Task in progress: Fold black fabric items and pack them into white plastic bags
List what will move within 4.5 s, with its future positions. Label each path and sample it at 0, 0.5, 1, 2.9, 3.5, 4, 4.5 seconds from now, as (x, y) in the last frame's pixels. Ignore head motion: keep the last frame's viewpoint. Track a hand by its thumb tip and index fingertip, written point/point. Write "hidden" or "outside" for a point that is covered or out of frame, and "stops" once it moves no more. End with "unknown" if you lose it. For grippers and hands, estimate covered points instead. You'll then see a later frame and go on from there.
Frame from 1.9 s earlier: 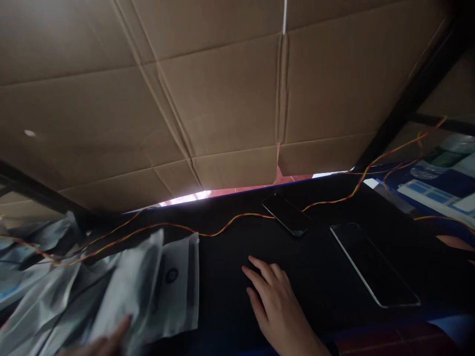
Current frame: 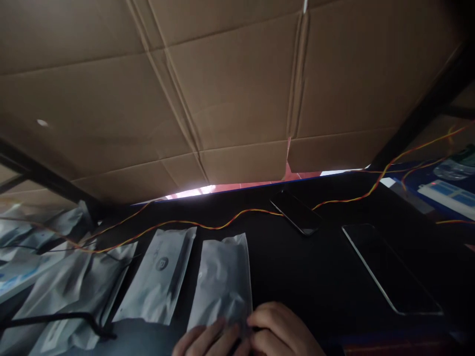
frosted white plastic zip bag: (221, 287) (231, 310) (235, 311) (167, 289) (165, 290) stops
black fabric item with white logos: hidden hidden hidden (290, 264) (274, 284) (281, 283) (260, 297)
right hand: (259, 332)/(251, 348) (264, 291)/(263, 308) (282, 284)/(272, 271) (302, 246)/(294, 247) (283, 313)/(278, 270) (323, 275)/(318, 266) (315, 297)/(306, 282)

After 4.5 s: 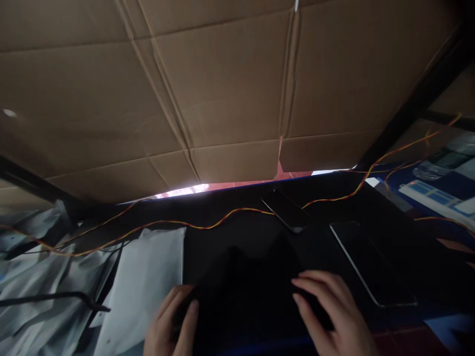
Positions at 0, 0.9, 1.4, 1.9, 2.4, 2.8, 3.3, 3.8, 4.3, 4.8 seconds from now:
black fabric item with white logos: (249, 297) (247, 292) (242, 290) (245, 294) (250, 290) (248, 290) (249, 288) (246, 281) (245, 274) (251, 267)
left hand: (189, 303)/(193, 288) (225, 284)/(235, 266) (230, 289)/(226, 251) (231, 286)/(220, 248) (245, 329)/(229, 254) outside/(267, 282) (229, 354)/(247, 320) (210, 308)/(220, 284) (249, 305)/(265, 295) (220, 236)/(227, 231)
right hand: (302, 295)/(294, 280) (295, 312)/(280, 309) (260, 278)/(257, 244) (277, 246)/(270, 231) (276, 246)/(271, 223) (271, 266)/(260, 239) (303, 321)/(282, 283) (315, 305)/(307, 292) (302, 270)/(290, 260) (280, 224)/(272, 227)

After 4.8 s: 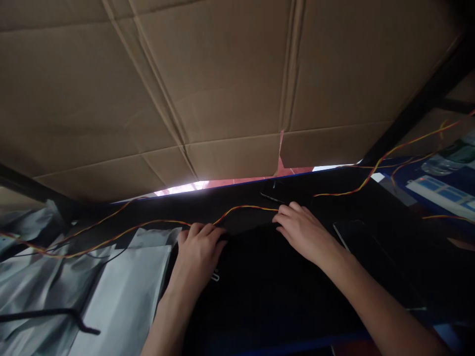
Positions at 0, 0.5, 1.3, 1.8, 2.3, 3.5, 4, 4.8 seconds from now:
black fabric item with white logos: (251, 269) (254, 289) (250, 290) (255, 287) (256, 288) (259, 283) (264, 290) (246, 290)
left hand: (219, 237)/(225, 231) (203, 275)/(223, 267) (185, 287)/(202, 271) (229, 283)/(241, 285) (203, 290)/(219, 276) (249, 262)/(249, 243) (244, 293)/(258, 267) (217, 285)/(214, 268)
right hand: (281, 224)/(272, 226) (309, 263)/(296, 268) (316, 275)/(298, 267) (302, 285)/(294, 279) (321, 284)/(319, 254) (262, 299)/(245, 282) (290, 282)/(266, 265) (281, 291)/(262, 275)

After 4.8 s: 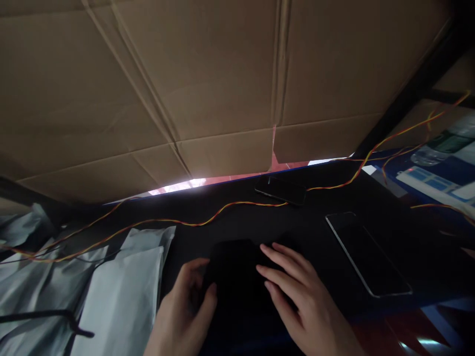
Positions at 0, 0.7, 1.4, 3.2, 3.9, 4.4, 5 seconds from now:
frosted white plastic zip bag: (123, 303) (123, 303) (123, 303) hidden (193, 281) (202, 286) (189, 296)
black fabric item with white logos: (239, 285) (253, 280) (248, 262) (256, 269) (265, 279) (258, 277) (238, 268)
left hand: (210, 281)/(207, 265) (222, 278)/(229, 265) (253, 304)/(268, 274) unknown
right hand: (274, 283)/(255, 269) (287, 279)/(278, 261) (263, 277)/(257, 250) (230, 306)/(219, 289) (262, 333)/(242, 295) (289, 312)/(244, 275) (215, 315)/(212, 303)

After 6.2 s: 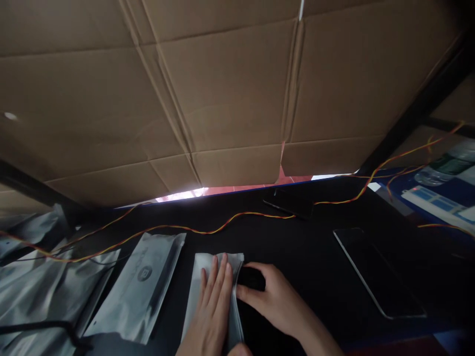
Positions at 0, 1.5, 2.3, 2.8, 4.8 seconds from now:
frosted white plastic zip bag: (214, 302) (216, 287) (218, 305) (215, 308) (243, 290)
left hand: (253, 346)/(233, 272) (239, 341)/(236, 270) (245, 310)/(249, 259) (239, 298)/(243, 256) (249, 240)/(250, 254)
right hand: (236, 284)/(237, 267) (252, 317)/(236, 291) outside/(234, 344) (218, 354)/(204, 333) unknown

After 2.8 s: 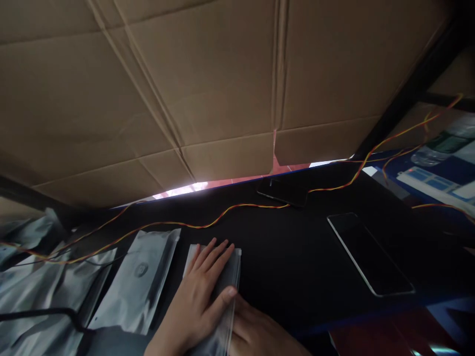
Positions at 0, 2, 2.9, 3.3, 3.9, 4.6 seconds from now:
frosted white plastic zip bag: (210, 299) (236, 280) (235, 291) (236, 288) (244, 300) (245, 305)
left hand: (233, 288)/(236, 247) (241, 233)/(242, 245) (231, 234)/(234, 244) (235, 233)/(239, 243) (250, 246)/(246, 256) (249, 249)/(247, 263)

